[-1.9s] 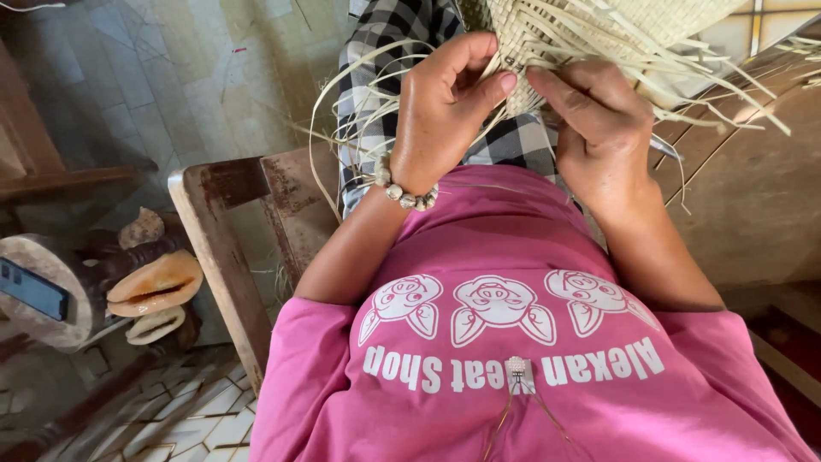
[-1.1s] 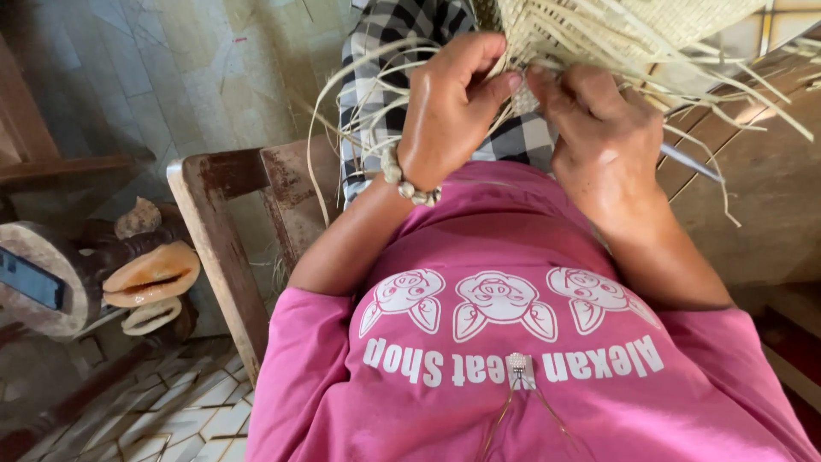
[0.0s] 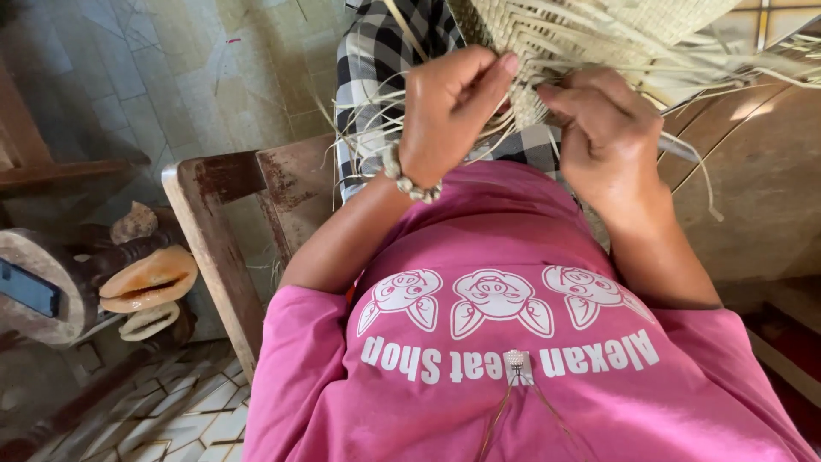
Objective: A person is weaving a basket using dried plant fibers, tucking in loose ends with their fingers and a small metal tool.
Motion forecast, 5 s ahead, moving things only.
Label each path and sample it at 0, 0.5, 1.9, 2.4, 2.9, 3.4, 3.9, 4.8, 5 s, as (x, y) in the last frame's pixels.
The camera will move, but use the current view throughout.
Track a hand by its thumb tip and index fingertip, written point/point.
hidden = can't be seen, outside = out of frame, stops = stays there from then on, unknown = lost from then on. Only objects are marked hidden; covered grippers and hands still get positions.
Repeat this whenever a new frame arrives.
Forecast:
woven plant-fiber basket: (571, 32) (580, 29) (602, 22) (641, 3) (636, 5) (633, 7) (629, 13) (624, 4) outside
slim metal weaving tool: (671, 145) (675, 126) hidden hidden hidden hidden hidden (667, 145) (668, 144)
left hand: (509, 64)/(495, 102) (517, 53)/(482, 93) (535, 69)/(483, 104) (454, 269)/(468, 268) (394, 14)/(410, 4) (535, 59)/(542, 68) (504, 94)/(525, 95) (401, 151)/(440, 148) (483, 55)/(520, 52)
right hand: (582, 100)/(545, 97) (576, 87)/(551, 94) (571, 82)/(551, 78) (587, 49)/(582, 43) (590, 71)/(586, 69) (584, 69)/(579, 63) (573, 56)/(567, 46) (572, 55)/(564, 51) (578, 55)/(563, 58)

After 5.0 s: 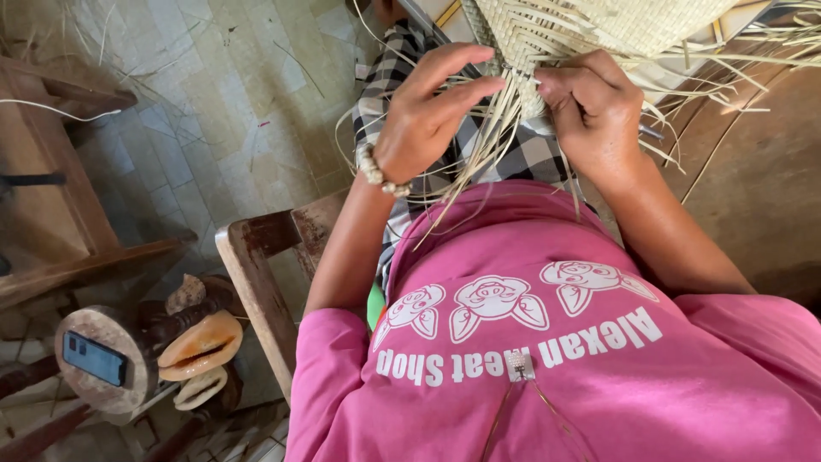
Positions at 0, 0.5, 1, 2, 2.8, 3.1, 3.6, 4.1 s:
woven plant-fiber basket: (577, 26) (582, 26) (579, 25) (561, 17) (557, 35) (556, 40) stops
slim metal weaving tool: (648, 132) (647, 131) (649, 127) (653, 119) (653, 120) (652, 120) (654, 119) (658, 115)
left hand: (472, 89)/(500, 79) (493, 121)/(512, 115) (520, 117)/(521, 112) (483, 87)/(489, 87) (493, 82)/(501, 76) (493, 79)/(502, 75) (505, 74)/(494, 61) (507, 84)/(495, 60)
right hand: (552, 76)/(540, 80) (549, 75)/(540, 76) (548, 111)/(555, 90) (537, 75)/(534, 63) (553, 73)/(539, 67) (552, 75)/(540, 69) (550, 83)/(545, 84) (549, 82)/(543, 85)

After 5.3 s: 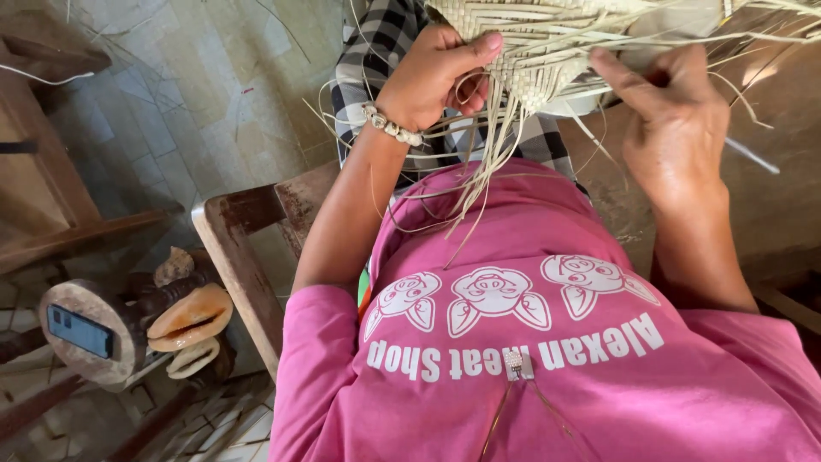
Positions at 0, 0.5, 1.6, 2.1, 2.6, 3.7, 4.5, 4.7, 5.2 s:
woven plant-fiber basket: (545, 36) (544, 48) (572, 43) (575, 51) (546, 62) (559, 79) (554, 93) (553, 91) (546, 90)
slim metal weaving tool: (741, 150) (775, 211) hidden (739, 139) (686, 133) (733, 154) (697, 147) stops
left hand: (502, 45)/(486, 85) (504, 46)/(495, 95) (532, 71)/(501, 52) (521, 93)/(524, 62) (531, 110)/(525, 75) (528, 87)/(510, 110) (528, 89)/(511, 118) (528, 90)/(509, 121) (529, 95)/(502, 122)
right hand: (633, 84)/(603, 57) (720, 105)/(698, 55) (667, 171)/(628, 176) (581, 102)/(583, 93) (556, 100)/(566, 87) (642, 119)/(623, 122) (589, 110)/(562, 102) (579, 112)/(561, 103) (566, 115)/(544, 103)

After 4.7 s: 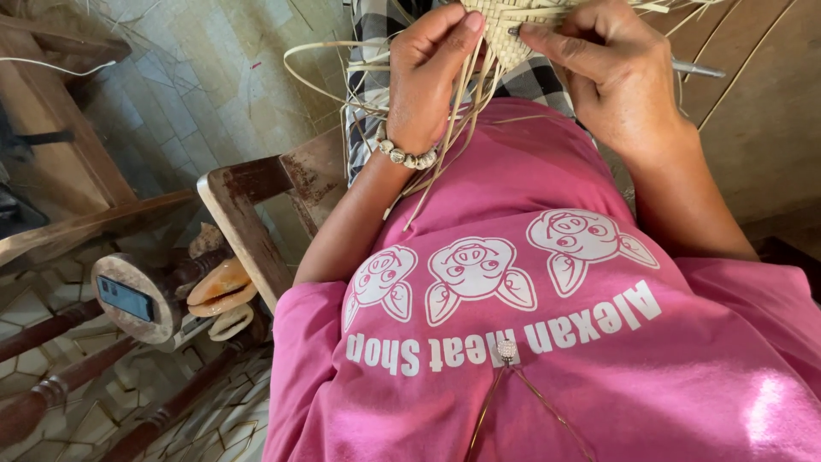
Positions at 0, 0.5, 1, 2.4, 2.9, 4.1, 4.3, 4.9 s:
woven plant-fiber basket: (513, 18) (508, 18) (506, 19) (496, 13) (498, 12) (487, 16) (488, 17) (480, 18)
slim metal weaving tool: (685, 67) (682, 72) (640, 76) (638, 69) (633, 70) (623, 69) (623, 72) (625, 59)
left hand: (479, 19)/(464, 57) (485, 25)/(460, 60) (480, 26)/(464, 40) (463, 16)/(455, 45) (466, 30)/(456, 48) (483, 56)/(455, 66) (467, 40)/(456, 53) (444, 23)/(423, 66)
right hand: (552, 42)/(528, 33) (537, 47)/(510, 35) (525, 41)/(506, 32) (514, 43)/(497, 35) (525, 40)/(498, 40) (525, 43)/(501, 50) (509, 43)/(496, 43) (520, 47)/(487, 53)

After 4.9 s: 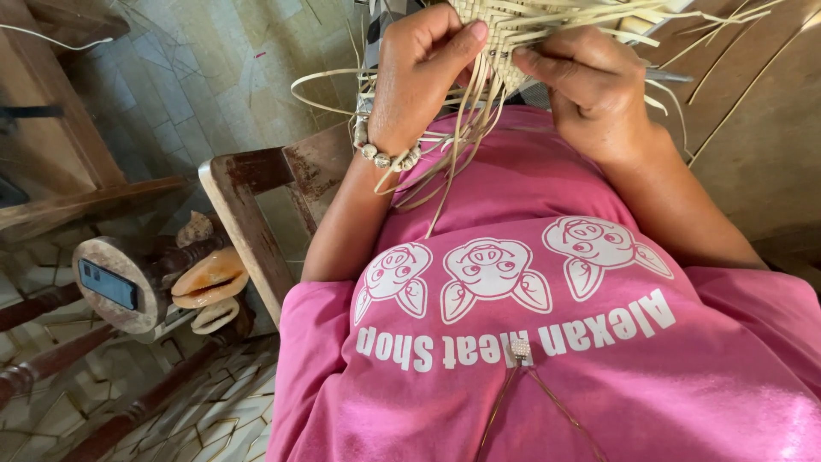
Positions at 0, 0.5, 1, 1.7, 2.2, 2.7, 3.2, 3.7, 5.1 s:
woven plant-fiber basket: (520, 23) (531, 23) (524, 20) (524, 29) (529, 24) (534, 22) (542, 11) outside outside
slim metal weaving tool: (657, 74) (667, 101) (651, 95) (672, 74) (665, 80) (658, 87) (661, 91) (695, 41) (678, 52)
left hand: (486, 24)/(459, 66) (490, 29)/(455, 68) (490, 25)/(464, 55) (495, 63)/(488, 75) (501, 28)/(454, 69) (503, 29)/(444, 69) (489, 50)/(507, 39) (475, 57)/(489, 48) (488, 18)/(486, 26)
right hand: (553, 55)/(521, 58) (528, 70)/(515, 53) (548, 47)/(518, 49) (533, 58)/(531, 68) (536, 52)/(531, 56) (552, 58)/(529, 64) (551, 37)/(527, 39) (552, 27)/(537, 7) (558, 13)/(538, 13)

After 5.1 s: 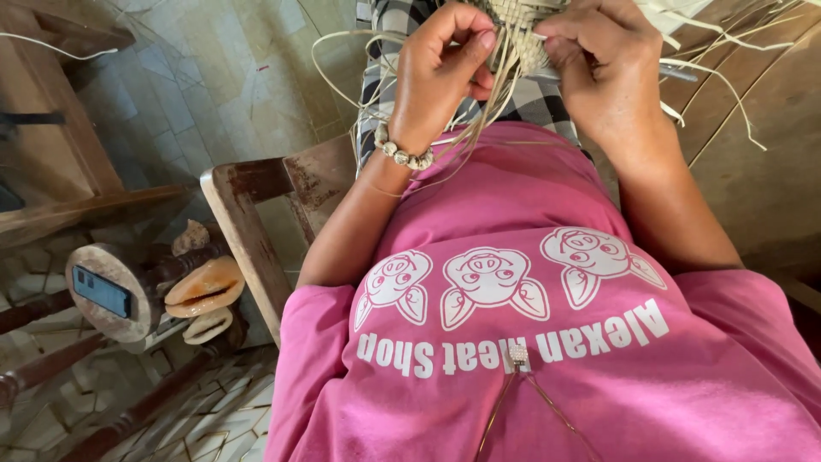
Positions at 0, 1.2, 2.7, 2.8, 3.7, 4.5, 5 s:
woven plant-fiber basket: (523, 18) (555, 19) (552, 42) (545, 48) (551, 59) stops
slim metal weaving tool: (671, 72) (687, 92) (759, 118) (756, 119) (697, 139) (683, 147) hidden
left hand: (492, 36)/(490, 43) (531, 38)/(520, 45) (524, 55)/outside (520, 57)/(502, 42) (530, 85)/(526, 62) (528, 84)/(520, 60) (536, 79)/(535, 66)
right hand: (557, 33)/(539, 33) (576, 63)/(549, 60) (784, 113)/(748, 136) (752, 88)/(736, 74) (588, 90)/(565, 78) (570, 86)/(553, 76) (552, 99)/(547, 103)

